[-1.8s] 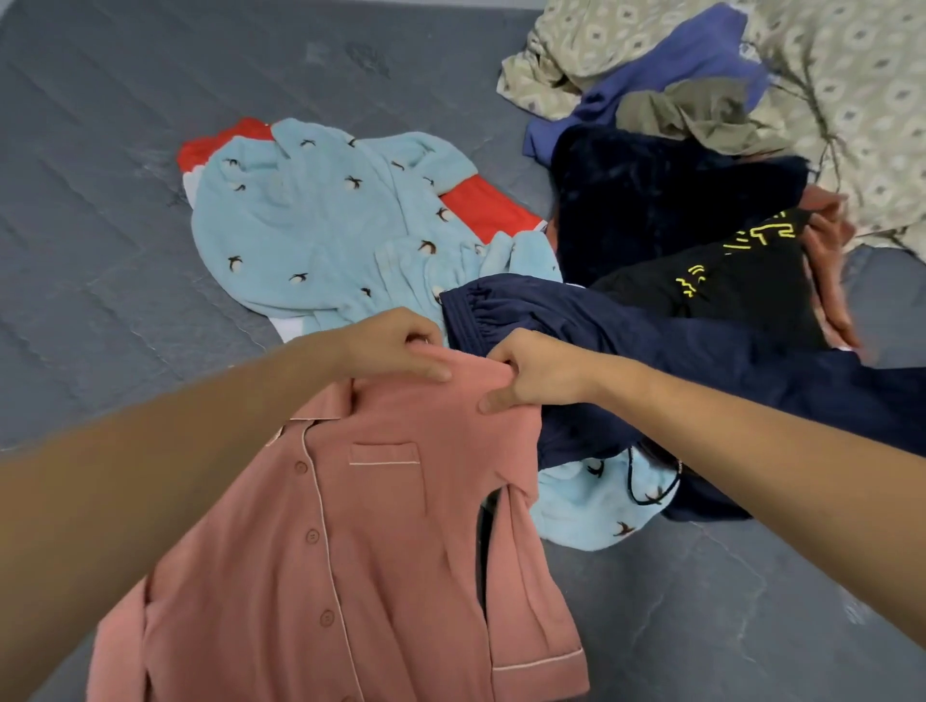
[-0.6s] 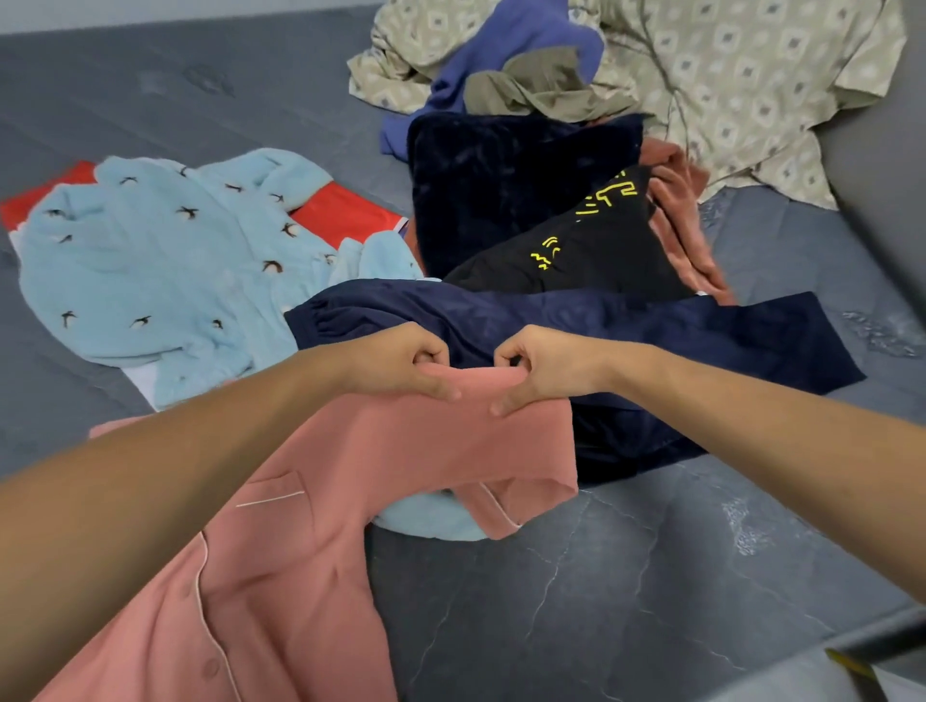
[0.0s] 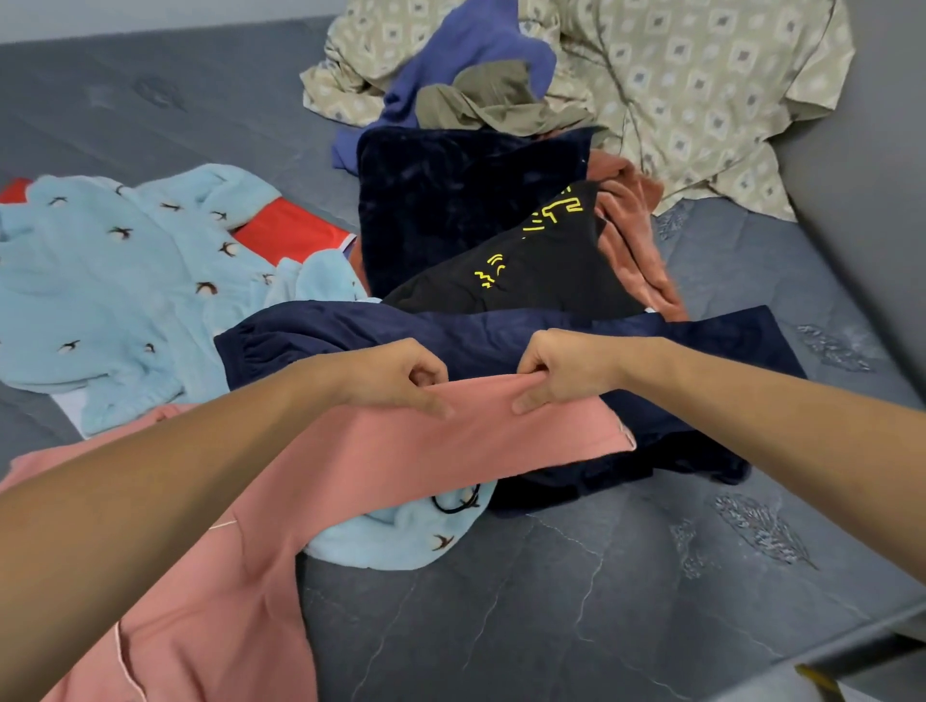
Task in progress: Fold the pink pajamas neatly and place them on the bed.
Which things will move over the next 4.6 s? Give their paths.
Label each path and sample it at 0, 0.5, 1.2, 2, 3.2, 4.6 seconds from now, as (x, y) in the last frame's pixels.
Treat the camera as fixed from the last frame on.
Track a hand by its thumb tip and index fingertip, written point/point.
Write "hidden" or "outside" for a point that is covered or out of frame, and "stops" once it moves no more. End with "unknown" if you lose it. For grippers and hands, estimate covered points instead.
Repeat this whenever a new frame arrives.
pink pajama shirt: (188, 586) (218, 579) (84, 645) (67, 666) outside outside
left hand: (456, 412)/(434, 409) (476, 379)/(466, 381) (206, 379)/(206, 356) outside outside outside
right hand: (513, 408)/(546, 400) (552, 373)/(591, 377) (237, 394)/(248, 369) outside outside outside

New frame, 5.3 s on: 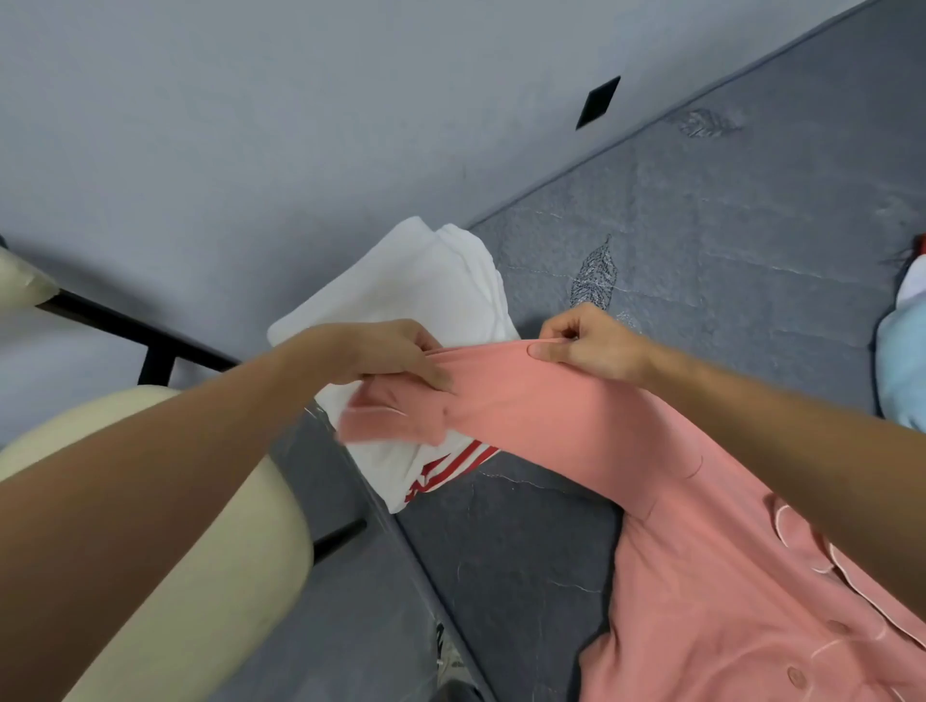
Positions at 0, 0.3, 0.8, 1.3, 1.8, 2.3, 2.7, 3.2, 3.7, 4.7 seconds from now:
pink pajama shirt: (738, 601) (732, 590) (703, 606) (761, 572) outside outside outside outside outside outside
left hand: (453, 399)/(445, 396) (408, 363)/(396, 359) (361, 312)/(356, 323) (413, 312)/(444, 347) (647, 401)/(643, 387) outside outside outside outside outside
right hand: (533, 353)/(558, 365) (541, 339)/(563, 350) (549, 350)/(549, 341) (441, 353)/(442, 347) (664, 401)/(635, 407) outside outside outside outside outside

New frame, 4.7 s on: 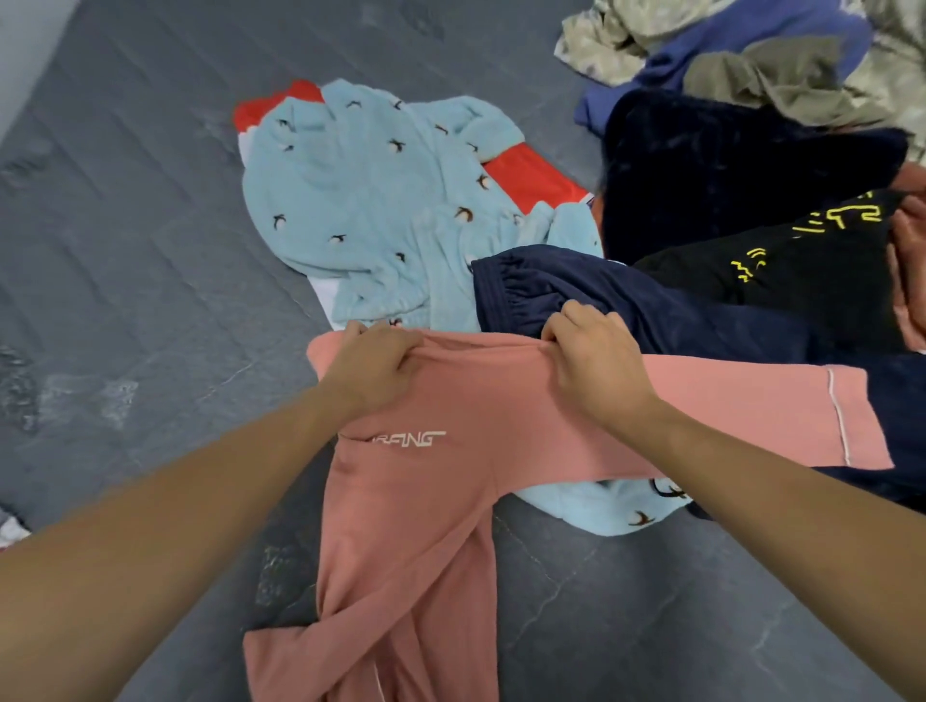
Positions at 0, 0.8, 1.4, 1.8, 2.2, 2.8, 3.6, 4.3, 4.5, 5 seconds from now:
pink pajama shirt: (427, 492) (409, 497) (406, 520) (388, 570) (403, 544) (408, 536) (407, 555) (417, 546) (417, 546) (469, 521)
left hand: (414, 357)/(421, 364) (370, 534)/(357, 466) outside outside outside outside outside (417, 680)/(417, 609) (502, 571)/(499, 508) (750, 461)/(731, 397)
right hand: (564, 348)/(557, 347) (449, 529)/(440, 490) outside/(357, 667) outside outside outside outside (511, 633)/(523, 582) (582, 513)/(593, 462) (794, 393)/(793, 363)

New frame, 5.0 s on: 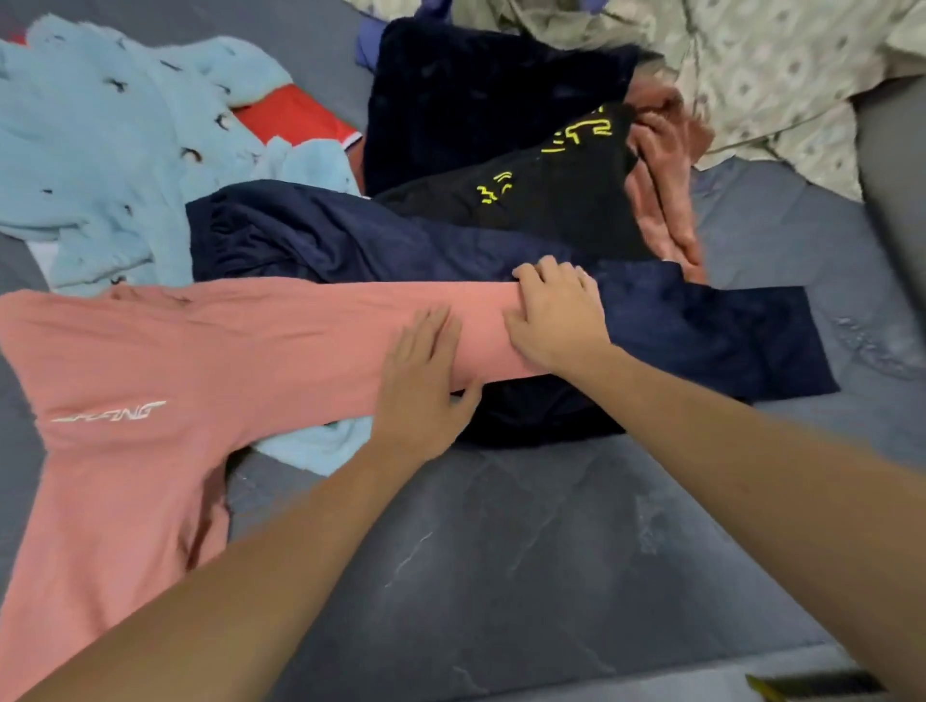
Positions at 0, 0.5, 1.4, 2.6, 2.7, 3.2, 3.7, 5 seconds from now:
pink pajama shirt: (130, 478) (166, 467) (131, 491) (113, 501) (109, 501) (94, 513) (102, 528) (133, 505)
left hand: (472, 381)/(451, 318) (546, 377)/(535, 315) (496, 355)/(512, 354) (412, 422)/(339, 355) (423, 401)/(340, 347) (332, 409)/(304, 367) (104, 450)/(84, 489) outside/(5, 690)
right hand: (517, 307)/(523, 279) (560, 293)/(564, 288) (546, 298)/(514, 302) (374, 310)/(385, 291) (375, 308)/(383, 291) (325, 305)/(312, 299) (97, 341)/(97, 344) outside/(200, 637)

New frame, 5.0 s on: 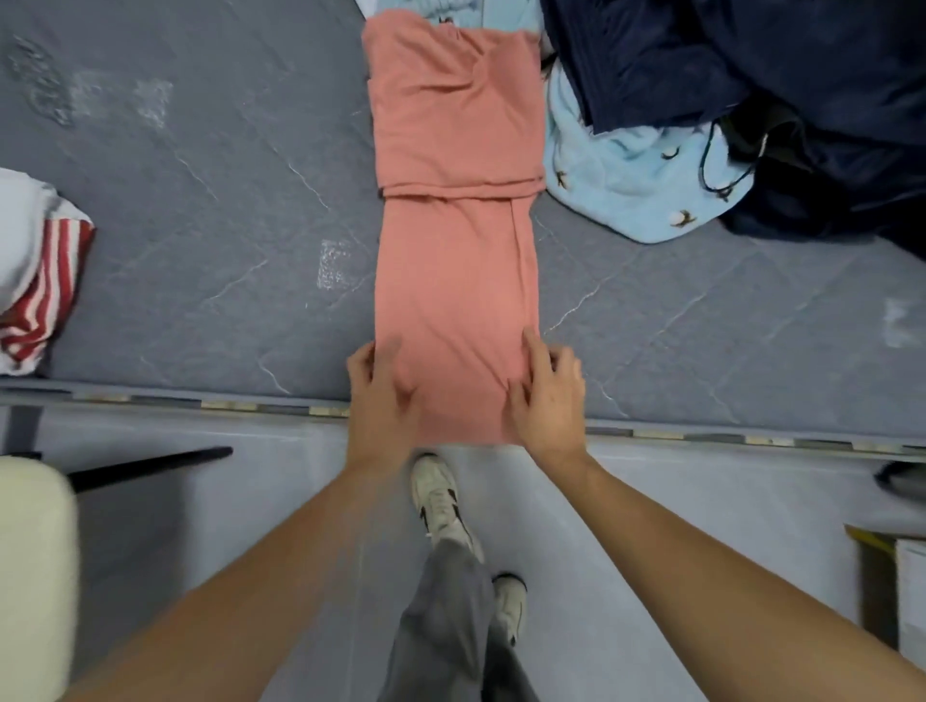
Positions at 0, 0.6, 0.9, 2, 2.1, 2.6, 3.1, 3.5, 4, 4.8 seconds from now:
pink pajama shirt: (456, 232) (461, 265) (463, 271) (457, 206) (456, 208) (456, 206) (463, 267) (467, 291) (464, 243) (452, 198)
left hand: (412, 395)/(392, 338) (389, 445)/(398, 443) (389, 440)/(408, 436) (432, 391)/(436, 321) (418, 380)/(433, 313) (394, 350)/(413, 289) (379, 413)/(403, 364) (382, 439)/(408, 396) (384, 290)/(381, 281) (427, 207)/(423, 162)
right hand: (521, 384)/(530, 332) (555, 431)/(544, 420) (560, 430)/(544, 423) (514, 377)/(486, 311) (517, 370)/(481, 304) (526, 333)/(480, 278) (560, 405)/(515, 360) (573, 428)/(532, 397) (541, 283)/(551, 289) (476, 204)/(477, 165)

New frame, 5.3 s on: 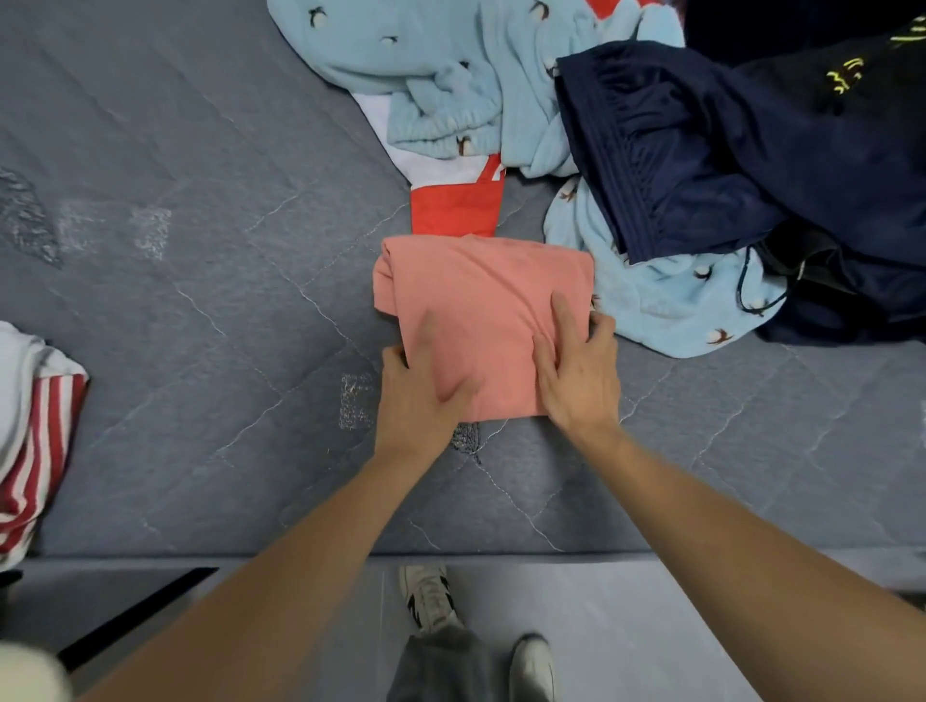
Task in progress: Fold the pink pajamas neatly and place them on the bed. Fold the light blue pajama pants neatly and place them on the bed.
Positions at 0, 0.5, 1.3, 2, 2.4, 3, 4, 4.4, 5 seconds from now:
pink pajama shirt: (488, 327) (492, 324) (488, 333) (481, 350) (329, 404) outside outside outside hidden
left hand: (476, 379)/(424, 310) (460, 418)/(434, 408) (422, 332)/(402, 342) (427, 311)/(399, 299) (187, 393)/(169, 368) outside outside (110, 182)/(97, 120) (437, 148)/(434, 83)
right hand: (542, 337)/(561, 295) (574, 372)/(594, 375) (570, 349)/(582, 351) (534, 332)/(541, 317) (383, 380)/(396, 359) outside outside (206, 210)/(223, 141) (455, 136)/(473, 63)

